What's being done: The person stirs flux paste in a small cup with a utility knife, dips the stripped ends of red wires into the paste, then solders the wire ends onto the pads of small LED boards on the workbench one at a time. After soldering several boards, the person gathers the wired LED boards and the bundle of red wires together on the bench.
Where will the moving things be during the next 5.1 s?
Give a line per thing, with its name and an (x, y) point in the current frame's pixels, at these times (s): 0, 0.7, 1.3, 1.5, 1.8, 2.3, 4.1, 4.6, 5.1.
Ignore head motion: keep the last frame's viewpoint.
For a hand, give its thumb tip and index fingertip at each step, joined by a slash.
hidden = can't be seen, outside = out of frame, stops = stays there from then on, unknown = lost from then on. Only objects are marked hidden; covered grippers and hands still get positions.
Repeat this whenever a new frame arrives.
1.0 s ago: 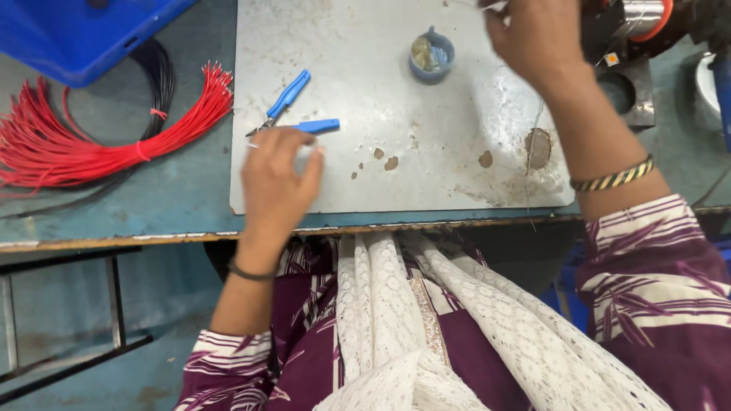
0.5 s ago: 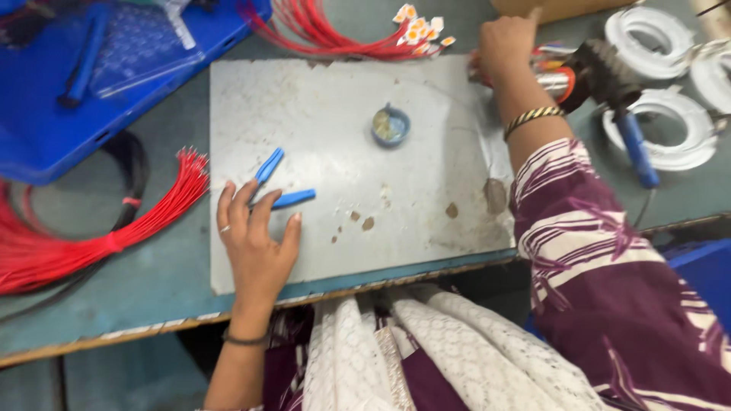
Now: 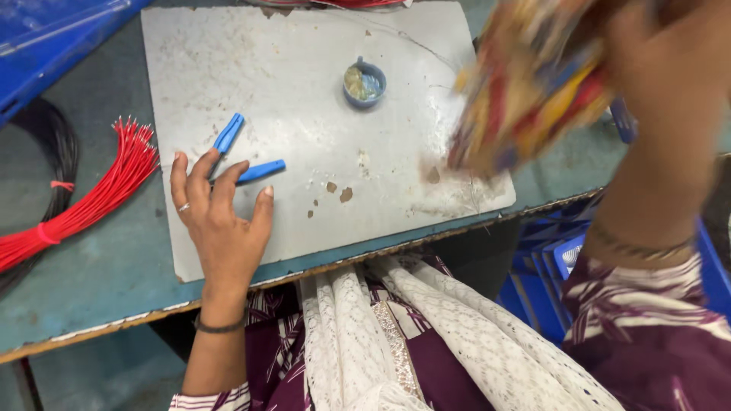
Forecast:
blue-handled wire cutters: (232, 160) (232, 167) (213, 141) (199, 136) (174, 145) (143, 142) (83, 316) (122, 308) (104, 306)
multicoloured patterned cloth: (531, 86) (421, 146) (354, 172) (335, 168) (314, 126) (244, 184) (406, 84) (218, 101) (50, 116)
left hand: (267, 194)/(246, 170) (258, 185)/(227, 152) (232, 155)/(220, 150) (212, 150)/(210, 150) (179, 145)/(195, 148) (125, 127)/(157, 127) (83, 357)/(81, 333) (151, 334)/(138, 323) (152, 320)/(134, 312)
right hand: (587, 50)/outside (426, 170)/(429, 135) (357, 200)/(341, 163) (329, 184)/(339, 125) (309, 116)/(308, 73) (249, 194)/(208, 181) (435, 83)/(433, 47) unknown

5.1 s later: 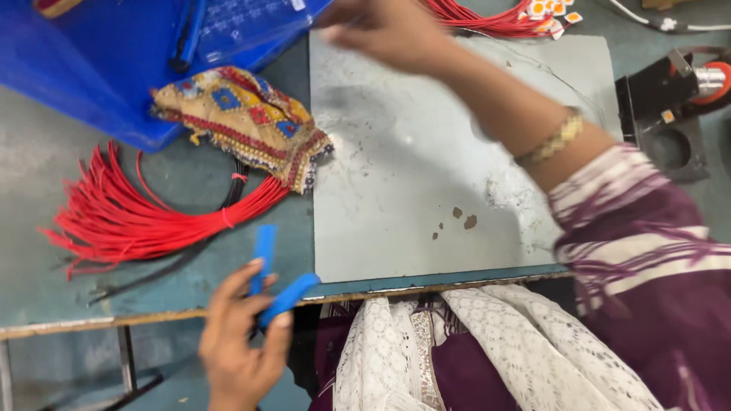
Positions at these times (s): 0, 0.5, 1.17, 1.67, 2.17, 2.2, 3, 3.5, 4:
blue-handled wire cutters: (272, 291) (374, 214) (371, 199) (345, 184) (398, 220) stops
bunch of red wires with LED boards: (474, 21) (461, 17) outside (513, 27) (614, 94) (607, 115) (567, 189) (504, 162) (521, 150)
left hand: (287, 305)/(274, 294) (383, 234)/(369, 222) (373, 229)/(363, 209) (346, 199)/(327, 179) (487, 83)/(495, 59) (506, 93)/(518, 67) (462, 199)/(439, 206) (394, 158)/(375, 153) (432, 167)/(427, 155)
right hand: (332, 33)/(325, 16) (481, 32)/(459, 6) (475, 15)/outside unknown

